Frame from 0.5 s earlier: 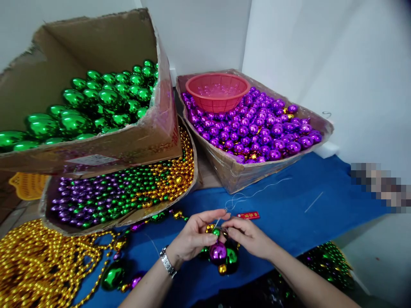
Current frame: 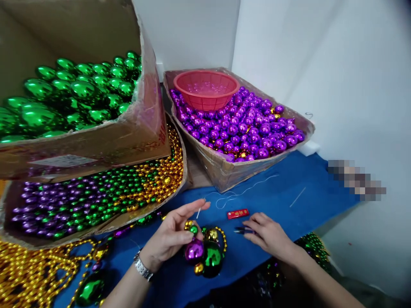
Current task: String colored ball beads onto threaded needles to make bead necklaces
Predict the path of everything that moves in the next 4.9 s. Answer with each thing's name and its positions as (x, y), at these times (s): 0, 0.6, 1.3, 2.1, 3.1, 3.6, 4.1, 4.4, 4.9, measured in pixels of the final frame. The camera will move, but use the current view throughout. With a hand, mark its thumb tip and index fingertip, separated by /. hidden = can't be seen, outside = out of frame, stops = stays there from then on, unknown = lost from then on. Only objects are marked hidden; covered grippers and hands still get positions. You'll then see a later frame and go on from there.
purple, green and gold ball necklace: (200, 251) (209, 253) (207, 255) (210, 251) hidden hidden hidden hidden hidden
red lighter: (238, 214) (232, 218) (223, 219) (235, 222) (244, 221) stops
needle with white thread: (198, 214) (210, 219) (210, 219) (209, 216) hidden hidden hidden hidden hidden
left hand: (194, 237)/(203, 202) (210, 243)/(215, 208) (210, 245)/(214, 209) (217, 237)/(216, 204) unknown
right hand: (247, 232)/(242, 224) (235, 217)/(224, 217) (215, 221)/(227, 233) (228, 223)/(230, 225) unknown

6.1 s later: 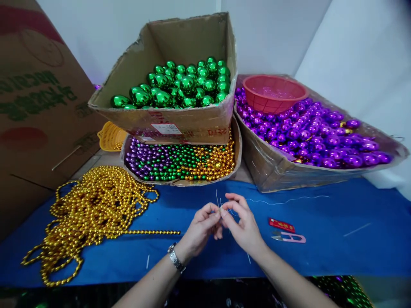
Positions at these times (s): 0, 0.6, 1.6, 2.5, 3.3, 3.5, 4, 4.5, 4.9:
long gold bead strand: (96, 210) (97, 209) (103, 207) (93, 209) (92, 208) (87, 209) (79, 213) (78, 211) (82, 209)
needle with white thread: (218, 199) (211, 205) (220, 209) (221, 208) (219, 216) (213, 213) (203, 216) (204, 215) (198, 207)
left hand: (221, 212)/(220, 217) (212, 216)/(209, 221) (219, 213)/(217, 218) (219, 211)/(218, 216) (212, 214)/(210, 220) (209, 214)/(210, 218) (203, 215)/(203, 225) (205, 217)/(205, 226) (202, 216)/(207, 222)
right hand: (225, 211)/(222, 212) (230, 204)/(225, 200) (225, 224)/(227, 225) (222, 235)/(221, 235) (229, 215)/(222, 223) (219, 219)/(213, 222) (209, 224)/(207, 223) (209, 213)/(205, 211) (208, 217)/(203, 216)

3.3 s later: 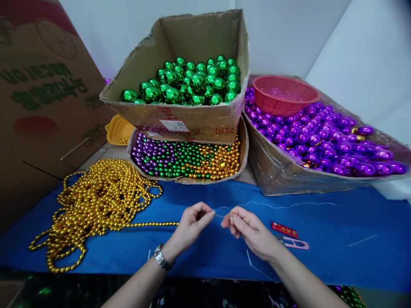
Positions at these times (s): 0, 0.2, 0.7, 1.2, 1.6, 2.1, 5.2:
needle with white thread: (222, 216) (217, 213) (206, 215) (207, 214) (202, 205) (211, 209) hidden
left hand: (216, 213)/(213, 219) (213, 214)/(213, 218) (207, 213)/(206, 223) (208, 216)/(208, 225) (206, 214)/(210, 221) (203, 212)/(205, 220) unknown
right hand: (233, 216)/(225, 223) (223, 219)/(216, 221) (212, 223)/(209, 222) (212, 213)/(208, 210) (211, 216)/(206, 215) (219, 203)/(214, 207) unknown

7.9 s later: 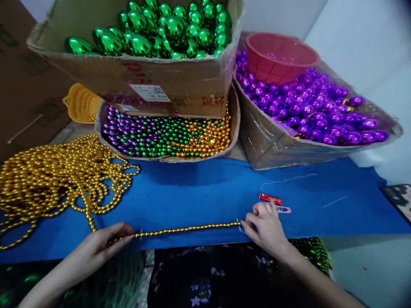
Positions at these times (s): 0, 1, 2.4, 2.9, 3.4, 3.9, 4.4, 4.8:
pink thread snips: (281, 210) (281, 210) (281, 210) (281, 210) (274, 209) (218, 193) (216, 179) (233, 181)
long gold bead strand: (58, 178) (54, 182) (26, 182) (53, 170) (83, 165) (32, 180) (29, 182) (46, 173)
short gold bead strand: hidden hidden (215, 188) (229, 186) (269, 181) stops
left hand: (134, 237)/(135, 237) (132, 239)/(134, 240) (157, 187)/(150, 197) (101, 176)/(101, 183) (134, 177)/(130, 183) (122, 183)/(120, 191) (119, 184)/(118, 192) (161, 185)/(157, 189)
right hand: (244, 221)/(250, 227) (243, 228)/(246, 227) (179, 198)/(173, 184) (243, 179)/(243, 175) (273, 209)/(269, 206) (214, 197)/(215, 190) (215, 184)/(218, 180) (229, 183)/(229, 177)

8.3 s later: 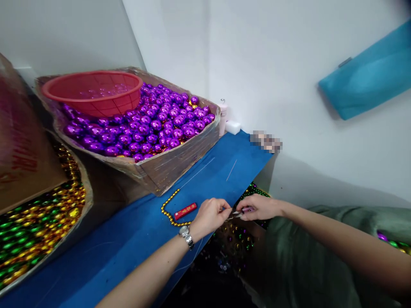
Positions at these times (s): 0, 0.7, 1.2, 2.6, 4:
pink thread snips: (243, 210) (248, 209) (244, 211) (220, 197) (220, 197)
needle with white thread: hidden hidden hidden (101, 223) (98, 257)
left hand: (230, 209)/(231, 214) (233, 210)/(234, 215) (231, 211)/(233, 217) (92, 243)/(96, 242) (96, 263)/(103, 262)
right hand: (243, 219)/(237, 214) (248, 218)/(245, 213) (240, 218)/(238, 215) (241, 238)/(242, 237) (226, 184)/(225, 179)

